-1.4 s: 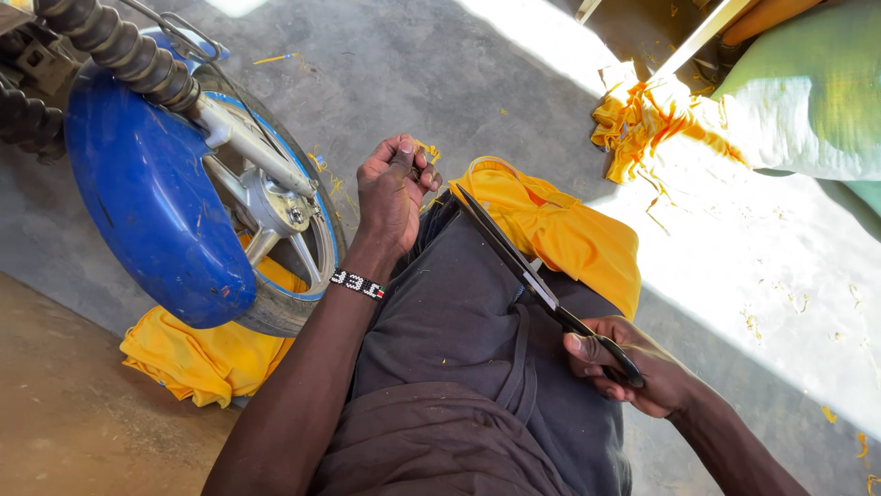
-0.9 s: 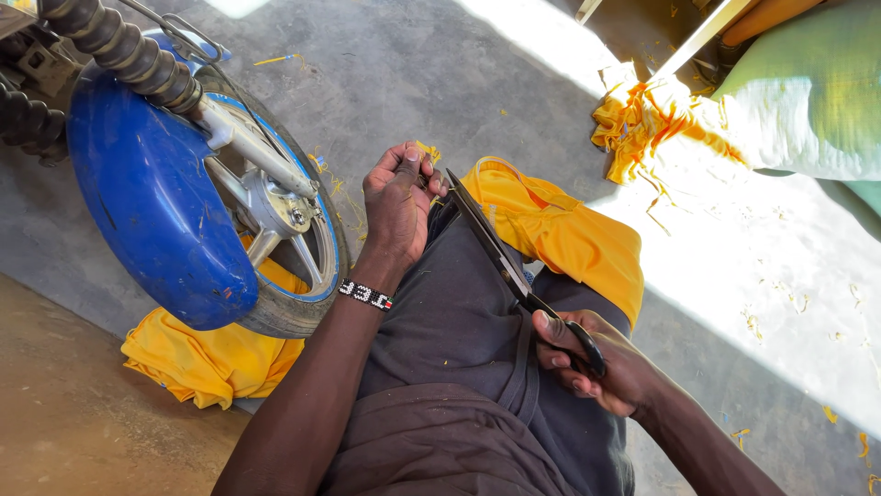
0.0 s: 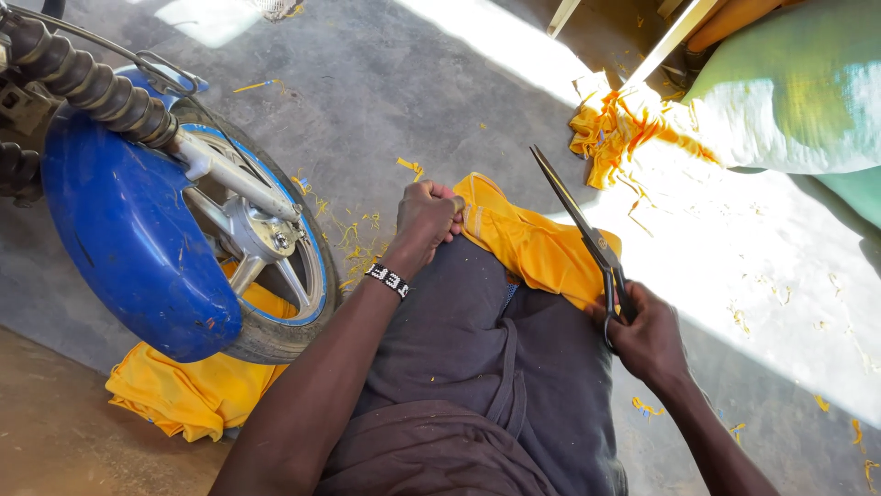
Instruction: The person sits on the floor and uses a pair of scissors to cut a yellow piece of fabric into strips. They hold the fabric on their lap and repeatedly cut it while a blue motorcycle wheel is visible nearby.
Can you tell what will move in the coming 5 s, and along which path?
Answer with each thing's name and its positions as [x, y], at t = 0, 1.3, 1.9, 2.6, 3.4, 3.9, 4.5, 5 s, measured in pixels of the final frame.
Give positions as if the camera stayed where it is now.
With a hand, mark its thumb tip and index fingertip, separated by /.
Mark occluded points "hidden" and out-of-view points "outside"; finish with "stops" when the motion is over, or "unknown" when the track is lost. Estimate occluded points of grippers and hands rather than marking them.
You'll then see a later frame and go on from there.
large black-handled scissors: [595, 245] [564, 271] [523, 166] [594, 148] [557, 185] [561, 182] [551, 177] [543, 179]
yellow fabric garment: [534, 245] [555, 265] [545, 256] [544, 244] [568, 233] [535, 234] [531, 232] [528, 232]
left hand: [462, 202]/[458, 201] [482, 194]/[469, 200] [456, 209]/[437, 188] [423, 171]/[418, 149] [513, 225]/[507, 243] [500, 269]/[499, 262] [503, 239]/[508, 219] [505, 218]/[512, 221]
right hand: [587, 315]/[604, 309] [546, 344]/[563, 339] [511, 214]/[528, 216] [559, 214]/[573, 207] [516, 230]/[535, 244] [546, 217]/[562, 229] [537, 209]/[559, 225] [528, 214]/[551, 229]

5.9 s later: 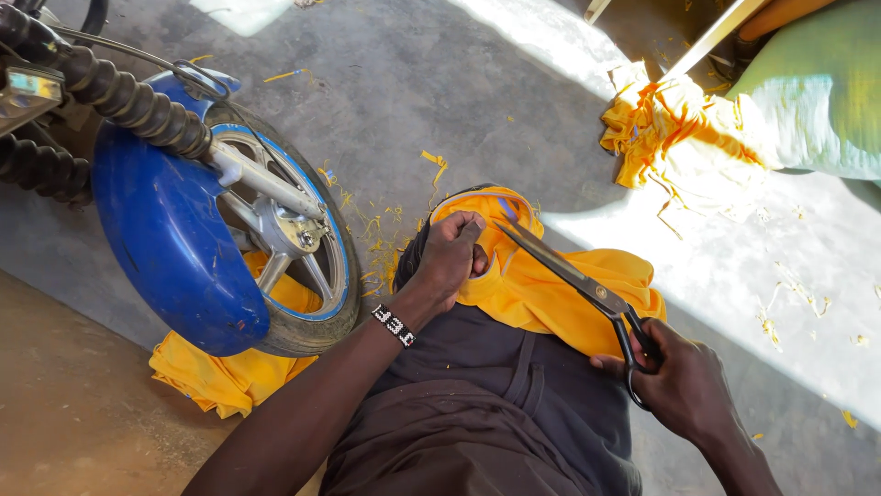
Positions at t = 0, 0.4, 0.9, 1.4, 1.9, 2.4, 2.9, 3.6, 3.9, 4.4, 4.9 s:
large black-handled scissors: [596, 292] [590, 308] [617, 292] [652, 243] outside [875, 203] [684, 257] [643, 268] [599, 297] [582, 295] [611, 368]
yellow fabric garment: [548, 282] [552, 284] [550, 284] [574, 284] [684, 314] [698, 306] [569, 263] [563, 275] [546, 286] [539, 295] [553, 300]
left hand: [481, 219]/[481, 231] [483, 229]/[489, 233] [400, 197]/[392, 191] [605, 350]/[610, 303] [587, 258]/[586, 275] [609, 273]/[613, 241] [460, 200]/[458, 206] [501, 233]/[491, 250] [444, 241]/[439, 241] [501, 308]/[501, 302] [470, 298]/[481, 303]
right hand: [595, 358]/[653, 361] [609, 372]/[649, 359] [599, 357]/[633, 366] [612, 283]/[625, 302] [819, 297]/[827, 317] [830, 289]/[827, 301] [622, 296]/[655, 303] [609, 327]/[633, 338] [577, 357]/[596, 364] [567, 358]/[589, 360] [625, 430]/[674, 433]

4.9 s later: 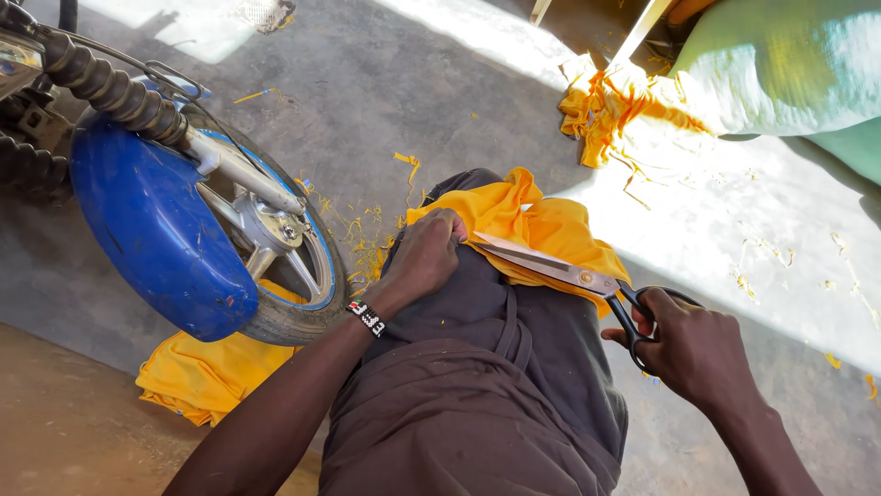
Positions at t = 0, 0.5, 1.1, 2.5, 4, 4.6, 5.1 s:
large black-handled scissors: [586, 278] [572, 271] [548, 224] [557, 255] [540, 260] [558, 259] [570, 270]
yellow fabric garment: [526, 231] [527, 230] [505, 225] [521, 234] [521, 227] stops
left hand: [448, 236]/[459, 240] [443, 234]/[455, 234] [427, 201]/[423, 214] [442, 242]/[445, 246] [438, 235]/[439, 242] [432, 247]/[442, 239] [445, 245]/[447, 250]
right hand: [607, 332]/[651, 325] [617, 321]/[636, 309] [555, 284]/[571, 274] [579, 308]/[612, 290] [620, 312]/[613, 286] [599, 309]/[619, 291] [613, 319]/[640, 317]

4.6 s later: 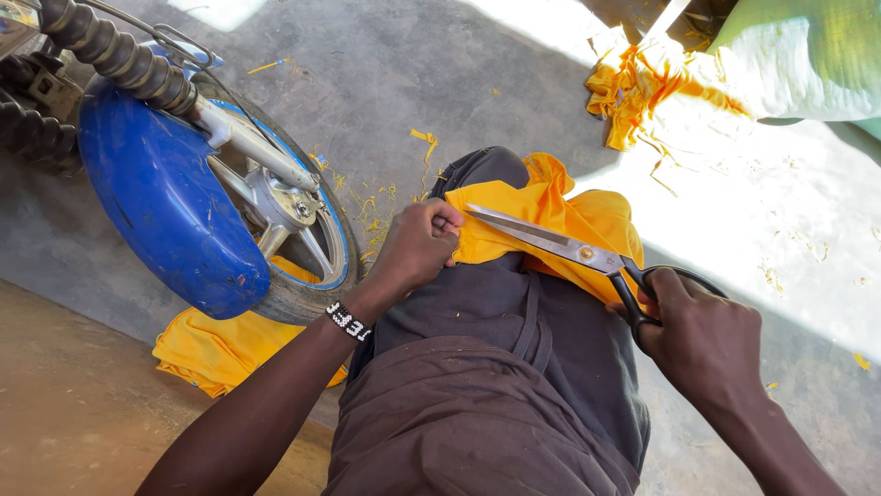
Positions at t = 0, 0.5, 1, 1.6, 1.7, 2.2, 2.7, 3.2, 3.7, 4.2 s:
large black-handled scissors: [585, 254] [598, 266] [593, 275] [569, 273] [565, 272] [560, 269] [584, 280] [604, 283] [585, 274] [584, 269]
right hand: [628, 310]/[650, 292] [643, 321]/[672, 320] [626, 336]/[681, 333] [610, 333]/[649, 315] [622, 331]/[650, 314] [595, 331]/[648, 316] [630, 346]/[665, 337] [631, 358]/[698, 350] [640, 340]/[674, 326] [660, 339]/[674, 313]

